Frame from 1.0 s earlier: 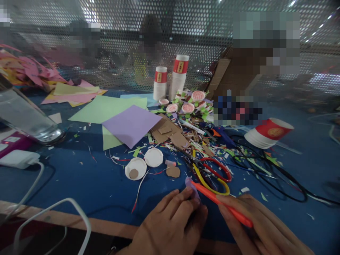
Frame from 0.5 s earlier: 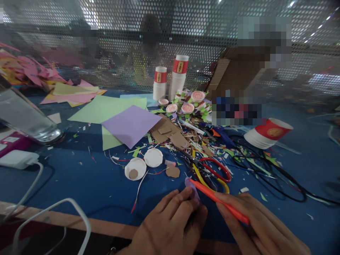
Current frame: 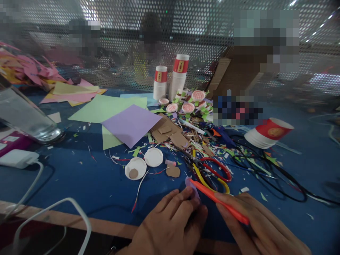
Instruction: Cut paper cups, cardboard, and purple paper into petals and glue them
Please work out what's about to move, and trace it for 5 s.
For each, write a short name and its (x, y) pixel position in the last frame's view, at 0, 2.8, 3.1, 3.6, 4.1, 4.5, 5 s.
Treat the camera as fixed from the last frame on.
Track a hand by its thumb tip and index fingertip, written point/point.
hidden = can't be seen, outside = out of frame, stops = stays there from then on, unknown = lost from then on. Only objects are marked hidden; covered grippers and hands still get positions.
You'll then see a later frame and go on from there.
orange pen: (219, 202) hidden (227, 208) (221, 205) (216, 205) stops
left hand: (200, 237)/(205, 211) (197, 241)/(204, 210) (195, 245)/(199, 204) (196, 243)/(200, 201) (198, 237)/(200, 201) (201, 241)/(200, 200) (199, 234)/(199, 199)

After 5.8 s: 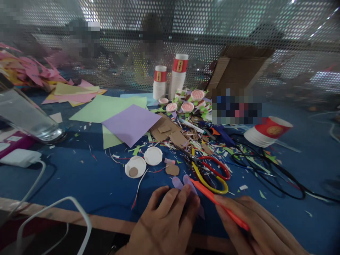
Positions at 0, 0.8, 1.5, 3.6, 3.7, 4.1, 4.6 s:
orange pen: (219, 204) (216, 203) (219, 205) hidden (224, 206) (216, 204) (212, 200)
left hand: (199, 235)/(198, 197) (197, 230)/(198, 197) (197, 229)/(198, 198) (195, 231)/(198, 198) (196, 232)/(198, 198) (196, 231)/(198, 198) (195, 226)/(198, 198)

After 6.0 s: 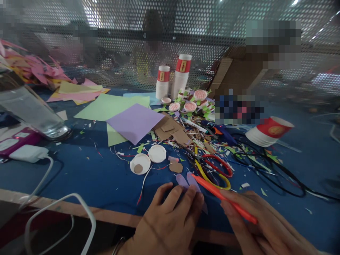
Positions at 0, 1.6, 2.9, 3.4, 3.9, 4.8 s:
orange pen: hidden (208, 196) hidden hidden (249, 166) hidden
left hand: (201, 228)/(203, 196) (202, 226)/(204, 197) (201, 223)/(202, 196) (198, 219)/(201, 196) (213, 239)/(202, 195) (189, 160)/(187, 159)

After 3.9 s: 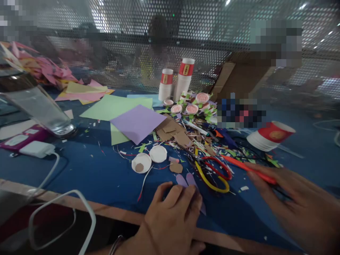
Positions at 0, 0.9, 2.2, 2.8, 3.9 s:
red and yellow scissors: (207, 166) (202, 167) (234, 156) (246, 160) (212, 177)
purple paper strip: (193, 184) (193, 184) (181, 150) (181, 150) (189, 157)
left hand: (211, 239)/(202, 196) (189, 160)/(187, 160) (187, 140)/(183, 136) (184, 138)/(179, 137) (196, 151)/(190, 149)
right hand: (254, 174)/(245, 164) (203, 174)/(198, 176) (233, 156)/(222, 152) (258, 161)/(220, 154) (202, 184)/(204, 177)

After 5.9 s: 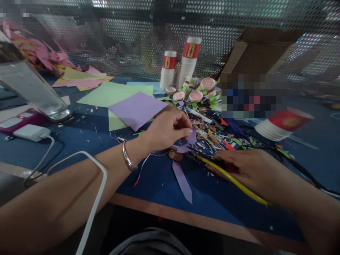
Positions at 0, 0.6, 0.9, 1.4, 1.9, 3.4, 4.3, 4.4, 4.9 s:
red and yellow scissors: hidden (230, 145) (226, 145) (230, 144) (227, 145) (231, 146) (228, 149) (227, 149) (227, 153)
purple paper strip: (191, 139) (191, 138) (206, 151) (207, 147) hidden hidden hidden hidden hidden
purple paper strip: (183, 182) (183, 182) (183, 182) (183, 182) (183, 182) (201, 123) (197, 118) (197, 119) (205, 128)
left hand: (194, 132)/(190, 130) (193, 129)/(189, 128) (214, 145)/(202, 141) (204, 161)/(203, 141) (187, 155)/(185, 155) (201, 130)/(188, 130) (199, 121)/(187, 124) (198, 121)/(188, 124) (209, 130)/(194, 132)

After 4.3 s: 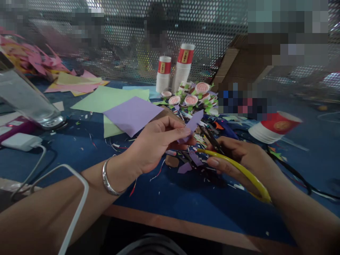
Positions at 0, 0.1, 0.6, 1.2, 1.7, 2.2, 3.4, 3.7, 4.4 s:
red and yellow scissors: (222, 156) (221, 156) (222, 160) (223, 162) (220, 158) (219, 155) (211, 156) stops
purple paper strip: (191, 126) (191, 127) (199, 136) (198, 140) (195, 150) hidden hidden hidden hidden
brown cardboard disc: (172, 161) (172, 161) (172, 161) (172, 161) (172, 161) (172, 161) (193, 137) (195, 139) (199, 141)
white paper cup bottom: hidden hidden hidden hidden hidden hidden (154, 154) (154, 154) (158, 138)
left hand: (193, 129)/(182, 131) (193, 129)/(182, 132) (203, 138)/(189, 139) (199, 141)/(190, 145) (199, 143)/(191, 145) (175, 142)/(177, 142) (190, 141)/(180, 140) (187, 137)/(182, 142) (155, 147)/(160, 133)
right hand: (202, 159)/(205, 156) (201, 160)/(205, 158) (199, 161)/(199, 156) (200, 162)/(203, 165) (201, 158)/(217, 168) (209, 152)/(216, 150) (191, 149)/(191, 134) (190, 147)/(189, 134) (192, 149)/(192, 137)

